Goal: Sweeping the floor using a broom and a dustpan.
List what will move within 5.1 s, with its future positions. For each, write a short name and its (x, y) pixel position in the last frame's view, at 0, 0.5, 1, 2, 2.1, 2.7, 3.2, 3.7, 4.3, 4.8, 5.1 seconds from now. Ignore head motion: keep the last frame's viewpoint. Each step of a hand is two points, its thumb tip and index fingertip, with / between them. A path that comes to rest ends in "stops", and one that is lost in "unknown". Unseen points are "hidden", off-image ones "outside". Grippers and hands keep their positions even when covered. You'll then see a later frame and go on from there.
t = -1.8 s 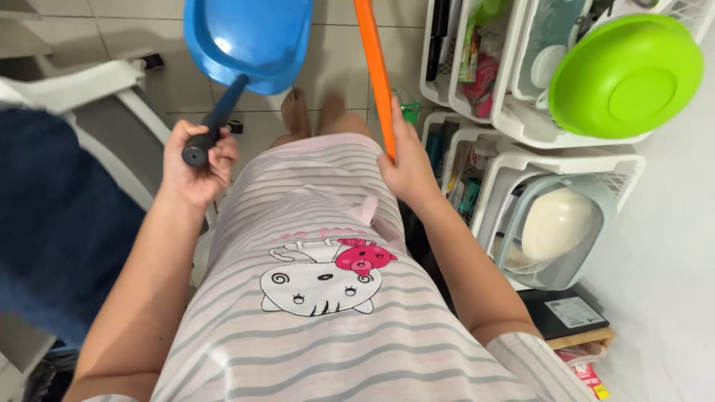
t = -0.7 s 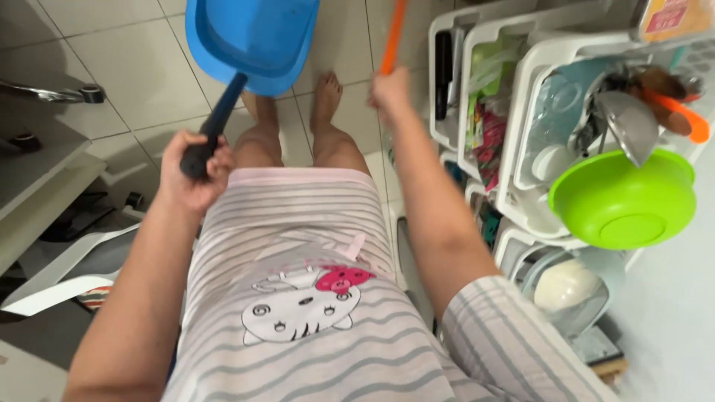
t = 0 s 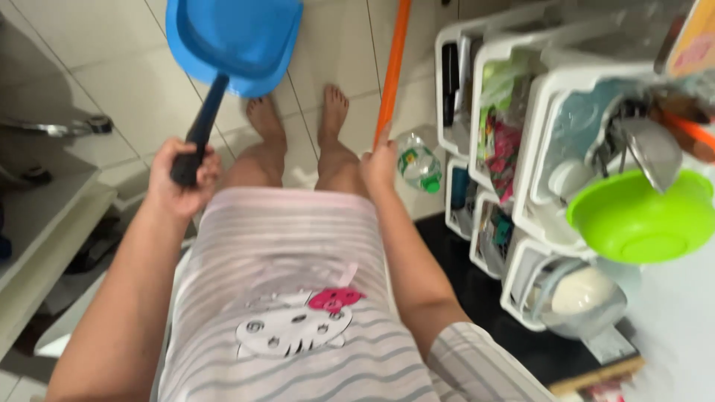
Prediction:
blue dustpan with black handle: (232, 47) (223, 34) (236, 17) (397, 27) (404, 23) (400, 25) (340, 35) (278, 38) (192, 67) (150, 111) (155, 149)
straw broom with orange handle: (395, 61) outside outside (434, 35) (436, 39) (469, 85) (406, 84) (432, 128) (317, 89) (358, 43) (246, 83)
left hand: (190, 144)/(205, 150) (187, 131)/(202, 135) (209, 119)/(222, 121) (329, 75)/(336, 88) (333, 66)/(339, 81) (331, 62)/(342, 79) (271, 92)/(290, 107) (192, 122)/(224, 132) (133, 175)/(177, 172) (141, 228)/(181, 210) (169, 258)/(203, 234)
right hand: (372, 154)/(393, 120) outside unknown

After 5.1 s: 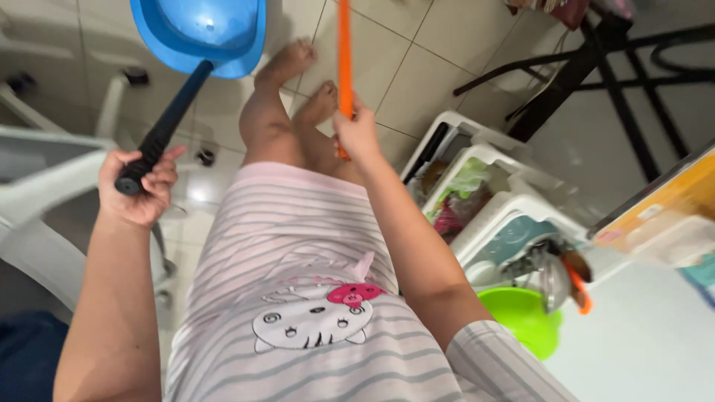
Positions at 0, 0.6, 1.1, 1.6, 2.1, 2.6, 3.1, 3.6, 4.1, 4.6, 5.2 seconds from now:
blue dustpan with black handle: (201, 36) (151, 66) (126, 63) (108, 82) (90, 98) (87, 115) (52, 131) (60, 145) (57, 156) (77, 182) (181, 230)
straw broom with orange handle: (344, 50) outside (243, 35) outside (197, 39) outside (133, 36) (129, 64) (126, 89) (28, 111) (188, 39)
left hand: (134, 155)/(183, 152) (126, 192)/(172, 183) (107, 198)/(156, 187) (101, 221)/(150, 206) (101, 230)/(149, 214) (106, 247)/(150, 228) (102, 261)/(141, 240) (111, 272)/(147, 250) (113, 275)/(148, 254) (144, 287)/(172, 266) (254, 297)/(265, 270)
right hand: (341, 120)/(348, 91) (381, 53)/(387, 35) (319, 171)/(318, 130) outside (299, 164)/(291, 120) (196, 2)/outside (256, 172)/(244, 121) (71, 28)/(70, 15) (250, 190)/(228, 139) (99, 147)/(52, 104) (375, 111)/(336, 65)

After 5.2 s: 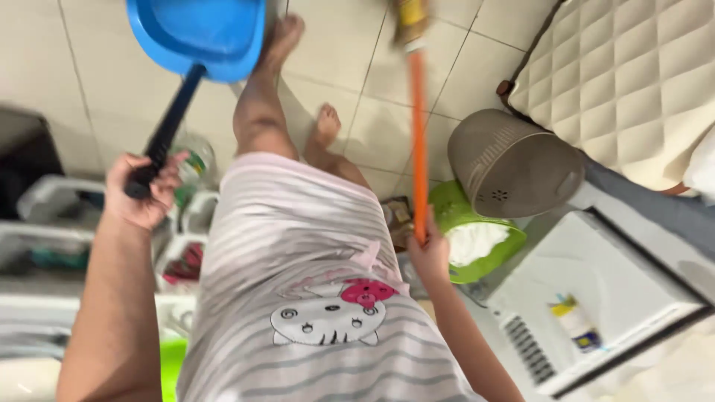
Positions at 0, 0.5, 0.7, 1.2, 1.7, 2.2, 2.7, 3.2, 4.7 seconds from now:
blue dustpan with black handle: (198, 39) (211, 140) (211, 147) (175, 154) (154, 182) (88, 207) (18, 283) outside outside
straw broom with orange handle: (418, 89) (456, 83) (380, 104) (419, 127) (395, 119) (188, 153) (377, 146) (240, 165) (121, 127)
left hand: (143, 161)/(184, 159) (171, 243)/(206, 233) (172, 248)/(206, 240) (153, 259)/(187, 246) (144, 280)/(177, 264) (95, 306)/(130, 279) (29, 336)/(56, 306) outside/(18, 329) (11, 361)/(24, 328)
right hand: (412, 232)/(429, 201) (433, 123)/(432, 125) (375, 169)/(375, 165) (422, 270)/(433, 244) (393, 168)/(393, 172) (257, 214)/(255, 193) (408, 239)/(417, 238) (260, 184)/(263, 189) (166, 144)/(167, 151)

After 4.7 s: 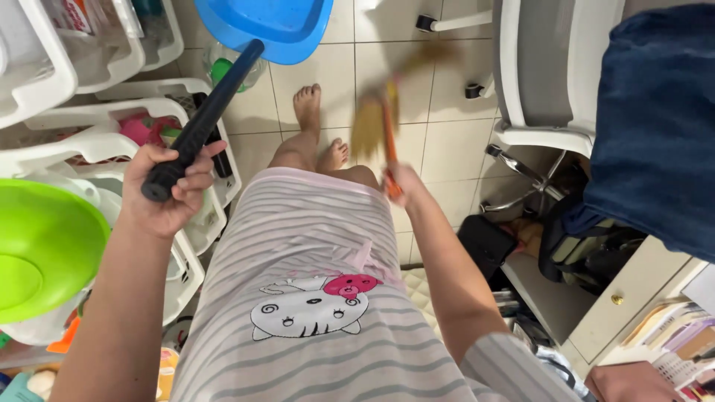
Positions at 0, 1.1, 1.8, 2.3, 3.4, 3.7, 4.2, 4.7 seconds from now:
blue dustpan with black handle: (264, 27) outside outside outside outside outside outside outside
straw broom with orange handle: (388, 123) (399, 184) outside outside outside outside outside outside
left hand: (167, 153)/(222, 149) (158, 101)/(208, 102) (157, 107)/(208, 101) (257, 103)/(290, 90) (332, 107)/(347, 104) (280, 31)/(299, 36) outside outside
right hand: (387, 163)/(388, 171) (406, 233)/(402, 238) (363, 6)/(367, 5) outside outside (452, 28)/(460, 15) outside outside

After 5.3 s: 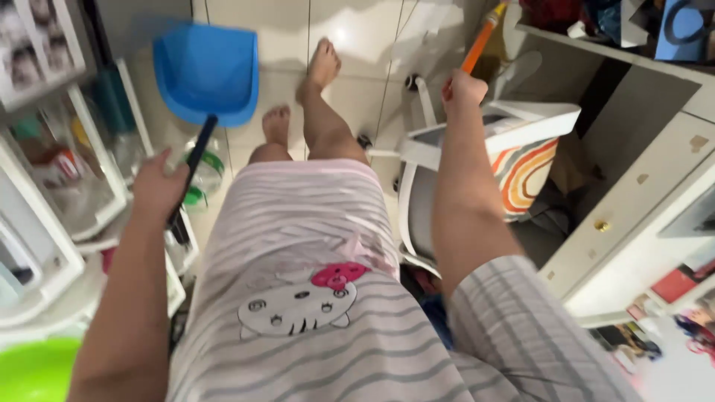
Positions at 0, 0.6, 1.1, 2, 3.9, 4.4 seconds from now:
blue dustpan with black handle: (207, 78) (194, 85) stops
straw broom with orange handle: (477, 47) outside (522, 9) outside (627, 268) (544, 295)
gray and white office chair: (492, 168) (492, 168) (492, 168) (492, 168) (559, 325) (488, 315)
left hand: (185, 168)/(167, 149) (221, 74)/(206, 45) outside outside (614, 279)/(622, 286) (533, 307)/(541, 312)
right hand: (450, 73)/(452, 75) (429, 67)/(429, 48) (480, 62)/(479, 67) outside (646, 324)/(633, 305) (506, 361)/(511, 356)

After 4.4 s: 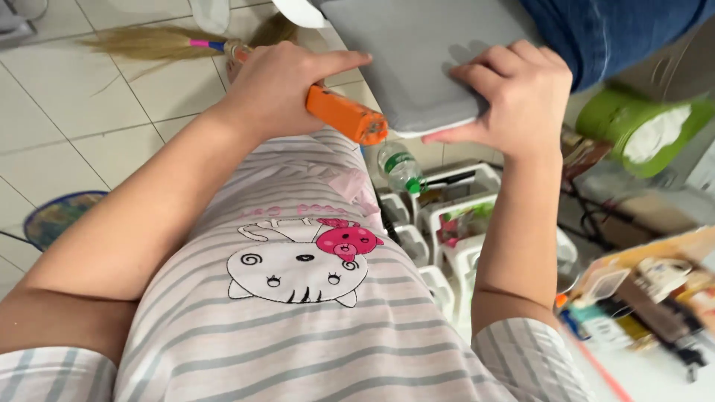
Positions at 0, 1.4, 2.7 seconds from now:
straw broom with orange handle: (316, 100) (308, 75) outside
gray and white office chair: (430, 61) (403, 73) (554, 60)
left hand: (343, 104)/(365, 58) (339, 109)/(357, 58) (491, 54)/(514, 17)
right hand: (428, 141)/(465, 77) (342, 102)/(403, 112) (630, 104)/(631, 141)

